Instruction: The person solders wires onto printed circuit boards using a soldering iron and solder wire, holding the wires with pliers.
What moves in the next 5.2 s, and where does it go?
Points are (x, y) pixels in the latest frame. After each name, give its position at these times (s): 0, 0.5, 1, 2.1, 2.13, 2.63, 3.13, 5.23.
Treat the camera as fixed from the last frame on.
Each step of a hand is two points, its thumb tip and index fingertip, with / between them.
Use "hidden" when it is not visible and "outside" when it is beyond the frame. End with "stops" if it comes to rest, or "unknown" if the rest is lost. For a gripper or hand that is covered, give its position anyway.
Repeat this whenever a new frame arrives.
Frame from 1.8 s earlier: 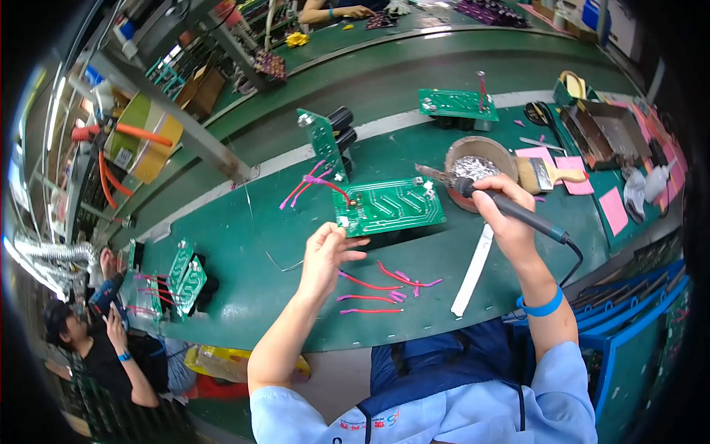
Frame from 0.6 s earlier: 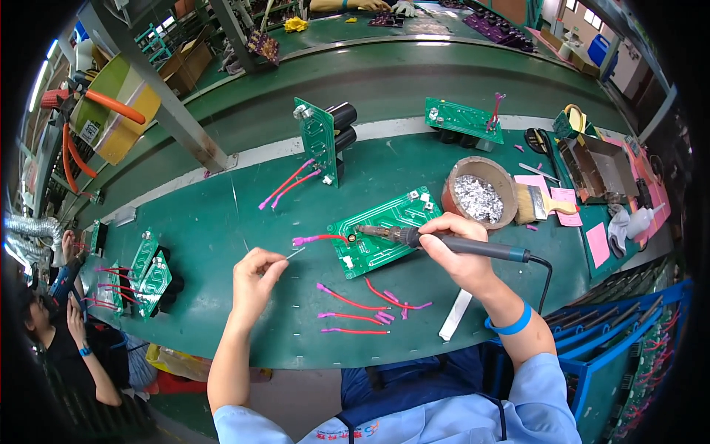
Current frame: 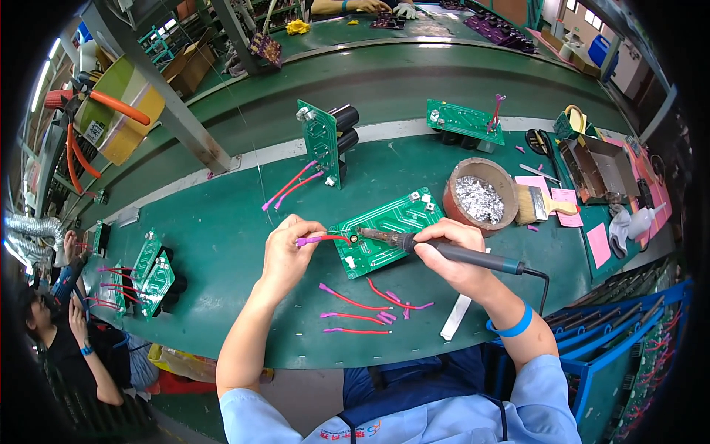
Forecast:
thin silver solder wire: (268, 218) (270, 209) (267, 205) (258, 220) (258, 220) (259, 219) (261, 223) (261, 231)
left hand: (320, 238)/(321, 231) (330, 232)/(331, 226) (321, 233)/(324, 227) (331, 248)/(330, 249) stops

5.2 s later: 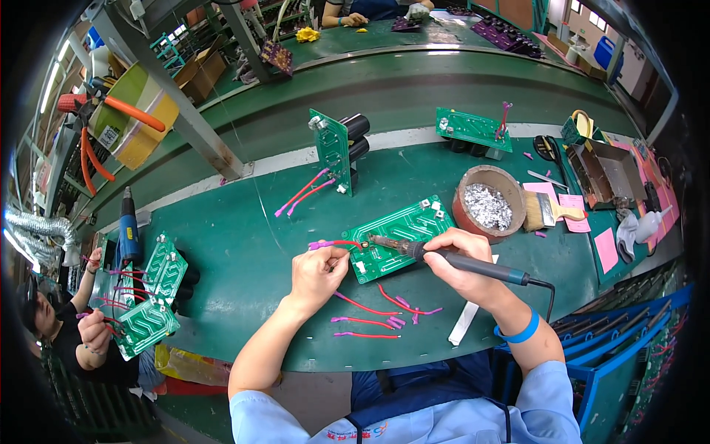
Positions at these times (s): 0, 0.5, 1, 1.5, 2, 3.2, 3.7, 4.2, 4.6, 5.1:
thin silver solder wire: (274, 236) (274, 236) (274, 235) (274, 234) (275, 235) (281, 239) (286, 231) stops
left hand: (345, 256)/(341, 256) (344, 255)/(343, 251) (344, 256)/(343, 253) (343, 255)/(341, 253) (343, 256)/(340, 254) (350, 251)/(346, 248) stops

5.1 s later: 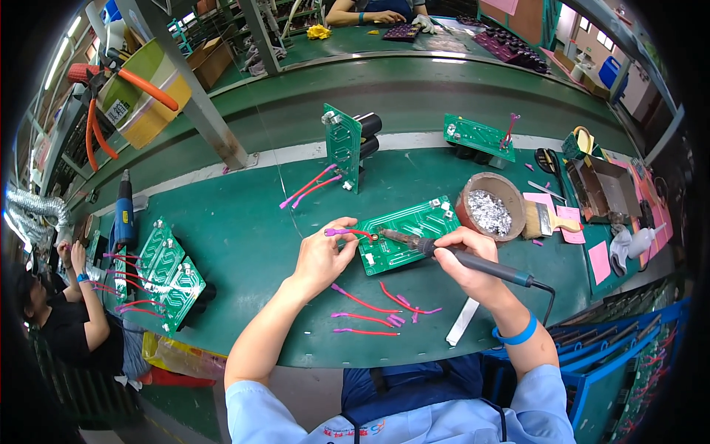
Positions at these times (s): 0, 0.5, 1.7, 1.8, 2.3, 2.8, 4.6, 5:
soldering iron with dark handle: (455, 255) (455, 255) (453, 256) (454, 256) (454, 255) (454, 255) hidden (488, 244)
thin silver solder wire: (292, 222) (290, 225) (256, 224) (257, 222) (247, 223) (248, 225) (254, 223) (258, 223)
left hand: (354, 243)/(350, 241) (352, 251)/(349, 248) (305, 246)/(302, 247) (303, 243)/(301, 246) (309, 251)/(311, 250) (311, 250)/(312, 246) stops

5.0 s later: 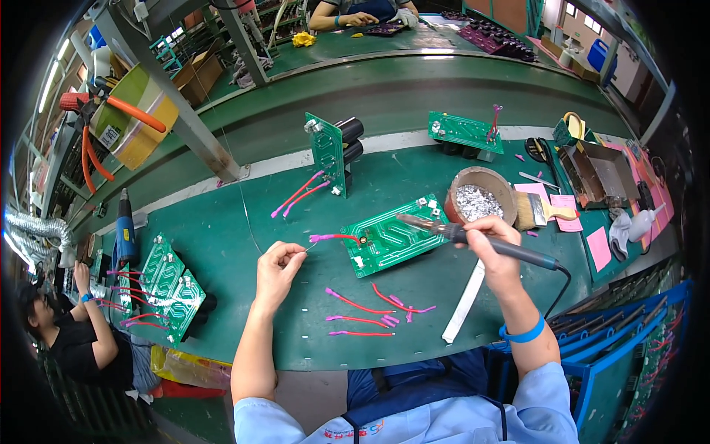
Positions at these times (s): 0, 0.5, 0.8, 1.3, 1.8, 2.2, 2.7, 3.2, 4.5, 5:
soldering iron with dark handle: (477, 240) (549, 244) (525, 251) (455, 245) (446, 247) (447, 246) (450, 245) (545, 239) (491, 256) (449, 245)
thin silver solder wire: (252, 233) (249, 231) (258, 224) (264, 222) (265, 224) (266, 223) (259, 217) (258, 212) (249, 213) (245, 226)
left hand: (302, 256)/(301, 253) (309, 253)/(309, 252) (320, 245)/(320, 239) (329, 244)/(328, 238) (330, 243)/(329, 237) (330, 242)/(330, 235) (316, 240)/(321, 233) (311, 236)/(319, 229) (323, 237)/(335, 229) (314, 245)/(316, 237)
right hand: (470, 234)/(467, 230) (547, 236)/(545, 231) (514, 242)/(510, 237) (440, 240)/(436, 237) (430, 244)/(428, 239) (434, 242)/(429, 240) (438, 241)/(433, 238) (541, 228)/(539, 223) (482, 255)/(482, 247) (436, 241)/(432, 238)

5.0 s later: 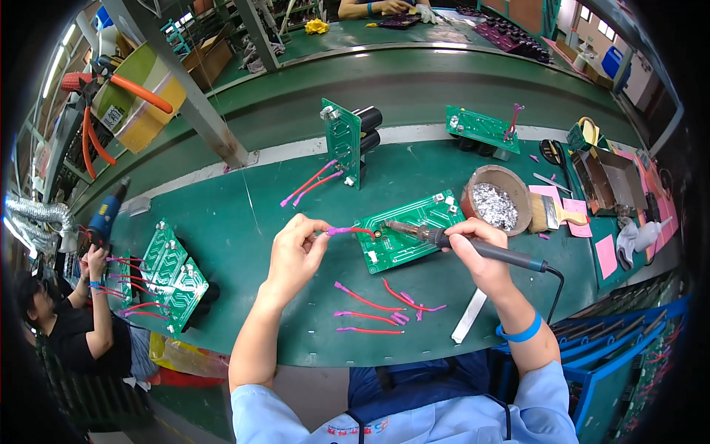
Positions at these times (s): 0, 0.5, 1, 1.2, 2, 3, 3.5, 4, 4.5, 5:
soldering iron with dark handle: (466, 243) (461, 248) (460, 250) (459, 250) (459, 250) (461, 248) (464, 248) (489, 244) (564, 243) (566, 240)
thin silver solder wire: (254, 214) (268, 199) (266, 199) (262, 202) (265, 202) (249, 237) stops
left hand: (326, 237)/(328, 228) (328, 227)/(336, 219) (338, 232)/(343, 225) (340, 235)/(341, 229) (343, 236)/(341, 231) (327, 267)/(327, 263) (331, 264)/(331, 261) (334, 265)/(333, 261) (357, 269)/(357, 267) (365, 265)/(368, 260)
right hand: (453, 239)/(449, 235) (447, 246)/(444, 240) (447, 247)/(444, 241) (448, 247)/(443, 243) (447, 247)/(442, 243) (448, 244)/(443, 241) (449, 243)/(444, 240) (481, 239)/(475, 234) (553, 231)/(552, 227) (557, 232)/(555, 229)

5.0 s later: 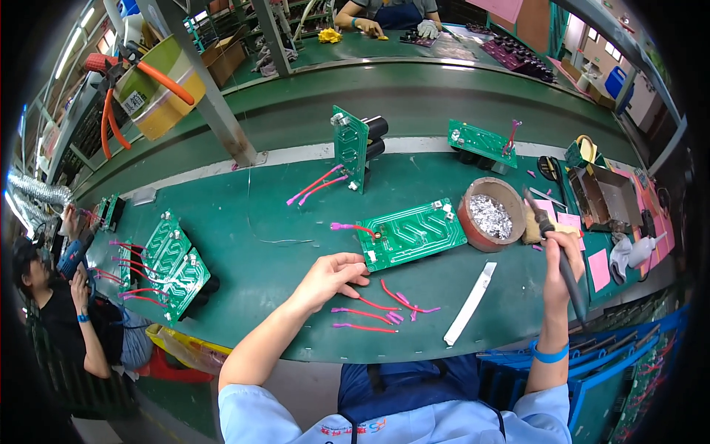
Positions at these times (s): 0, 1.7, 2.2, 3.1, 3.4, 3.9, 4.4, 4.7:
soldering iron with dark handle: (556, 246) (502, 244) (507, 240) (516, 243) (515, 241) (526, 236) (521, 236) (515, 238)
left hand: (363, 264)/(365, 260) (377, 260)/(385, 260) (387, 265)/(395, 259) (424, 247)/(434, 253) (425, 250)/(433, 256) (357, 267)/(360, 271) (360, 239)/(376, 242) (364, 240)/(378, 243)
right hand: (547, 239)/(546, 236) (497, 240)/(493, 234) (498, 237)/(497, 229) (507, 242)/(509, 233) (506, 242)/(507, 233) (520, 237)/(523, 226) (514, 237)/(517, 224) (507, 239)/(510, 228)

